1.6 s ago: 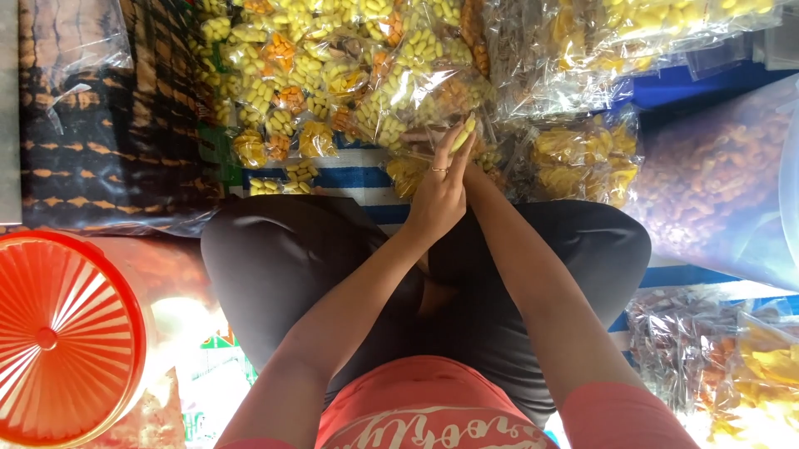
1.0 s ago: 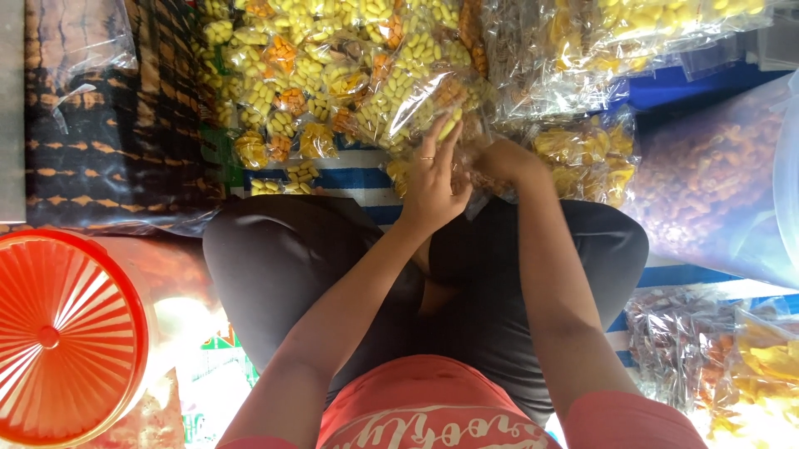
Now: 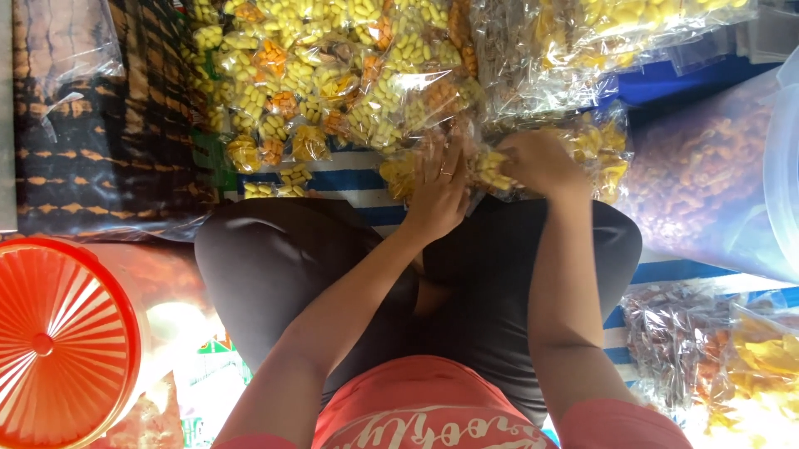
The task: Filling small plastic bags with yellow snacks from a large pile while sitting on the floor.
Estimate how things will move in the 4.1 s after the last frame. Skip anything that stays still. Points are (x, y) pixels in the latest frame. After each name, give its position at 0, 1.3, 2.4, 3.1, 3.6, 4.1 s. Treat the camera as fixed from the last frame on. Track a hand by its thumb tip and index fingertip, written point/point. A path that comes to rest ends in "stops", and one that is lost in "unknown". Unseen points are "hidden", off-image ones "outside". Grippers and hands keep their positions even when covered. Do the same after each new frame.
large clear plastic bag of snack packets: (424, 110) (409, 107) (408, 104) (413, 116) (401, 112) (401, 112)
small packet of yellow snacks: (492, 171) (433, 118) hidden hidden hidden hidden
left hand: (465, 185)/(470, 156) (453, 178)/(462, 130) (461, 190)/(478, 148) (313, 110)/(322, 104) (284, 125)/(272, 131) (284, 122)/(261, 120)
right hand: (497, 167)/(497, 150) (451, 132)/(451, 100) (437, 143)/(442, 143) (443, 159)/(440, 133) (480, 171)/(479, 172) (509, 151)/(502, 155)

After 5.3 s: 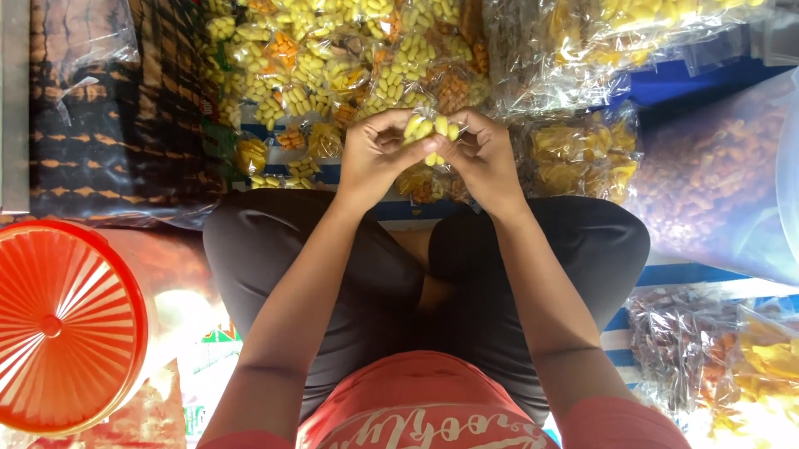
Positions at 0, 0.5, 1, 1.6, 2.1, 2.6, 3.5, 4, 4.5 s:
large clear plastic bag of snack packets: (422, 95) (422, 95) (422, 95) (422, 95) (422, 95) (422, 95) (418, 117) (415, 113) (403, 110)
small packet of yellow snacks: (431, 135) (430, 133) (426, 133) (433, 129) (430, 132) (437, 126) (515, 162) (445, 131) hidden
left hand: (438, 144)/(427, 113) (429, 135)/(423, 113) (428, 139)/(427, 114) (433, 140)/(417, 92) (425, 132)/(423, 121) (439, 139)/(434, 122) (485, 187)/(491, 157) (472, 190)/(483, 144) (467, 192)/(485, 151)
right hand: (435, 134)/(437, 127) (431, 131)/(431, 122) (437, 126)/(433, 117) (438, 126)/(442, 125) (431, 130)/(437, 121) (441, 123)/(445, 127) (511, 151)/(521, 140) (455, 143)/(461, 121) (417, 116)/(414, 87)

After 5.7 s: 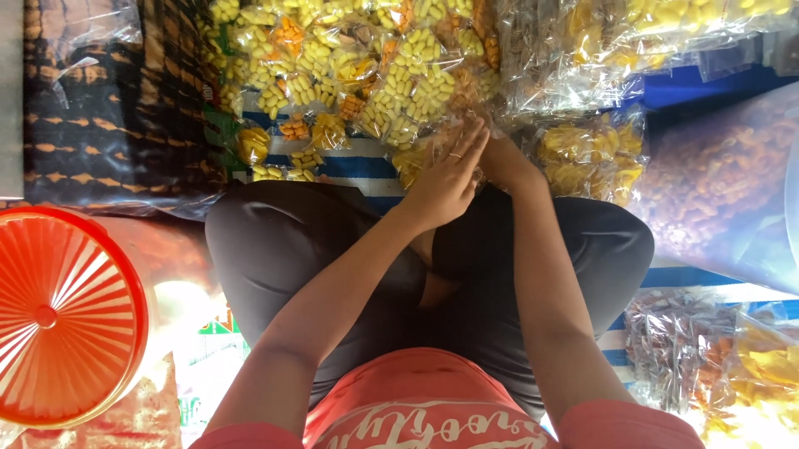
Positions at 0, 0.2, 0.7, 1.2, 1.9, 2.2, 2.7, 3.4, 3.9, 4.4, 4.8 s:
small packet of yellow snacks: hidden hidden hidden hidden (311, 55) (422, 116) (456, 117) (443, 128) (446, 126) (438, 117) (437, 118)
small packet of yellow snacks: hidden hidden hidden hidden (293, 45) (397, 98) (382, 115) (400, 131) (394, 129) stops
left hand: (468, 181)/(489, 133) (423, 146)/(435, 145) (305, 95)/(301, 98) (287, 98)/(255, 92) (299, 64)/(272, 43) (409, 110)/(405, 82) (399, 121)/(398, 102) (445, 140)/(438, 120) (431, 125)/(429, 113) (430, 139)/(422, 112) (435, 137)/(427, 114)
right hand: (469, 169)/(453, 149) (506, 175)/(496, 173) (533, 159)/(523, 124) (531, 145)/(527, 99) (533, 142)/(532, 102) (471, 130)/(466, 92) (451, 133)/(456, 104) (449, 126)/(446, 126) (446, 128)/(449, 116) (447, 126)/(454, 98) (444, 125)/(452, 110)

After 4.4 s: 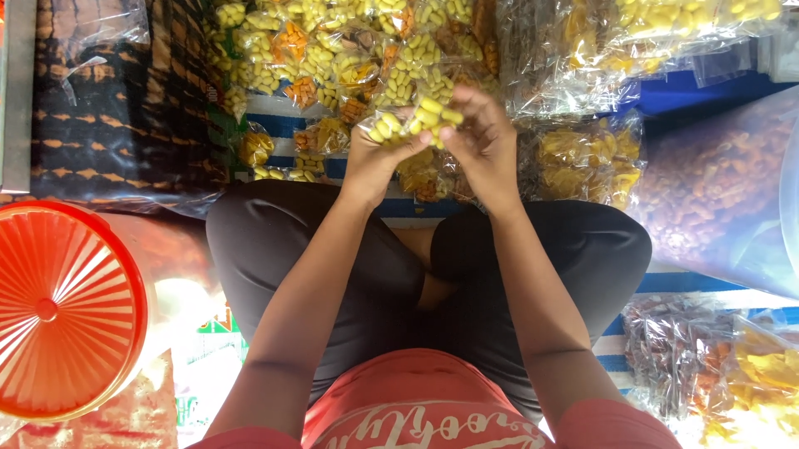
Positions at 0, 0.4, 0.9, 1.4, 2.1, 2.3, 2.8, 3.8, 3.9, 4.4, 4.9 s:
large clear plastic bag of snack packets: (426, 91) (426, 91) (426, 91) (435, 110) (422, 104) stops
small packet of yellow snacks: (437, 116) (436, 117) (554, 121) (499, 164) (445, 89) (441, 86) hidden hidden hidden hidden hidden
small packet of yellow snacks: (385, 127) (389, 129) (461, 186) (479, 188) (478, 191) (479, 195) (476, 195) (449, 161) (456, 165) (525, 168) (512, 159)
left hand: (429, 137)/(422, 111) (435, 136)/(427, 113) (475, 179)/(485, 170) (480, 189)/(492, 145) (485, 190)/(490, 150) (479, 193)/(491, 153) (474, 194)/(488, 155) (472, 176)/(439, 100) (480, 185)/(445, 102) (489, 200)/(494, 169) (473, 177)/(478, 138)
right hand: (446, 125)/(453, 97) (443, 124)/(452, 109) (542, 131)/(562, 114) (499, 165)/(489, 146) (443, 99)/(454, 75) (453, 92)/(455, 82) (452, 106)/(453, 75) (461, 158)/(458, 146) (467, 160)/(467, 152) (530, 169)/(543, 151) (530, 156)/(525, 153)

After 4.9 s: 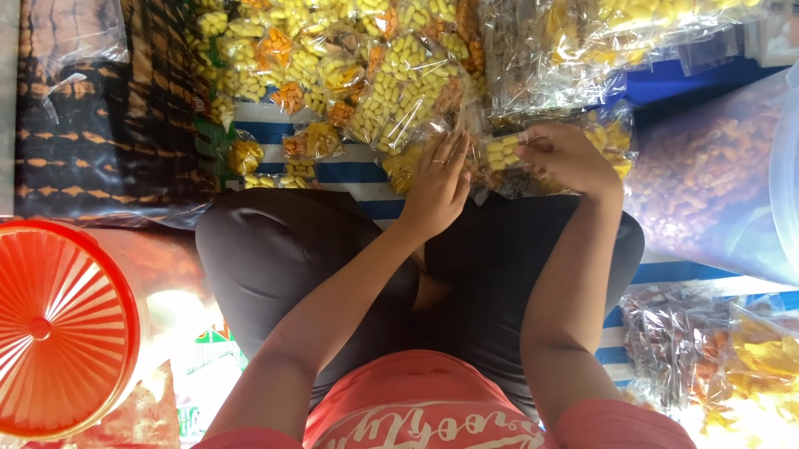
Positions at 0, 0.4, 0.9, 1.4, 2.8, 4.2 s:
left hand: (466, 173)/(470, 133) (459, 163)/(467, 136) (455, 163)/(464, 143) (464, 170)/(468, 156) stops
right hand: (522, 149)/(518, 146) (510, 153)/(506, 143) (471, 136)/(471, 124) (433, 122)/(430, 103) (396, 129)/(380, 103) (419, 167)/(408, 140)

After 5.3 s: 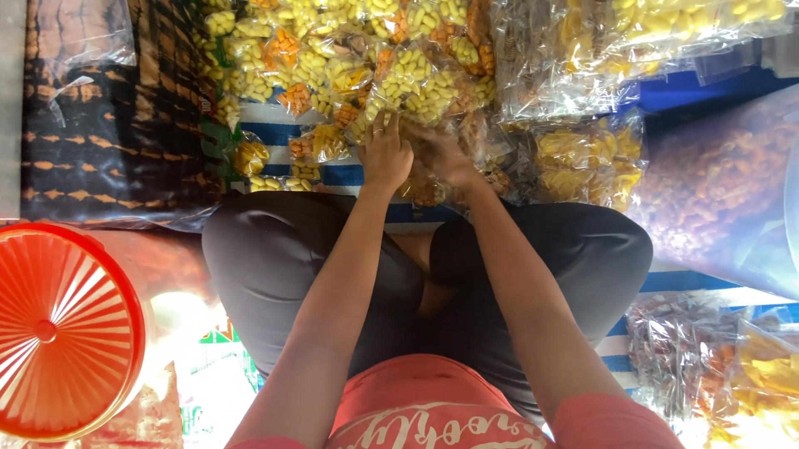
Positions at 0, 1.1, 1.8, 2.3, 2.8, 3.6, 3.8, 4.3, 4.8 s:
small packet of yellow snacks: hidden hidden (416, 148) (417, 152) (426, 152) (416, 152) (426, 150) (551, 163) (495, 189)
left hand: (397, 144)/(396, 115) (304, 60)/(306, 69) (419, 169)/(396, 118) (410, 152)/(412, 140) (424, 164)/(419, 139) (407, 150)/(409, 141) (421, 158)/(418, 134) (488, 223)/(496, 191) (478, 221)/(485, 198)
right hand: (411, 161)/(404, 131) (515, 187)/(495, 155) (416, 165)/(420, 130) (423, 153)/(436, 144) (440, 144)/(444, 143) (420, 151)/(427, 140) (430, 147)/(436, 134) (552, 159)/(557, 143) (502, 188)/(499, 163)

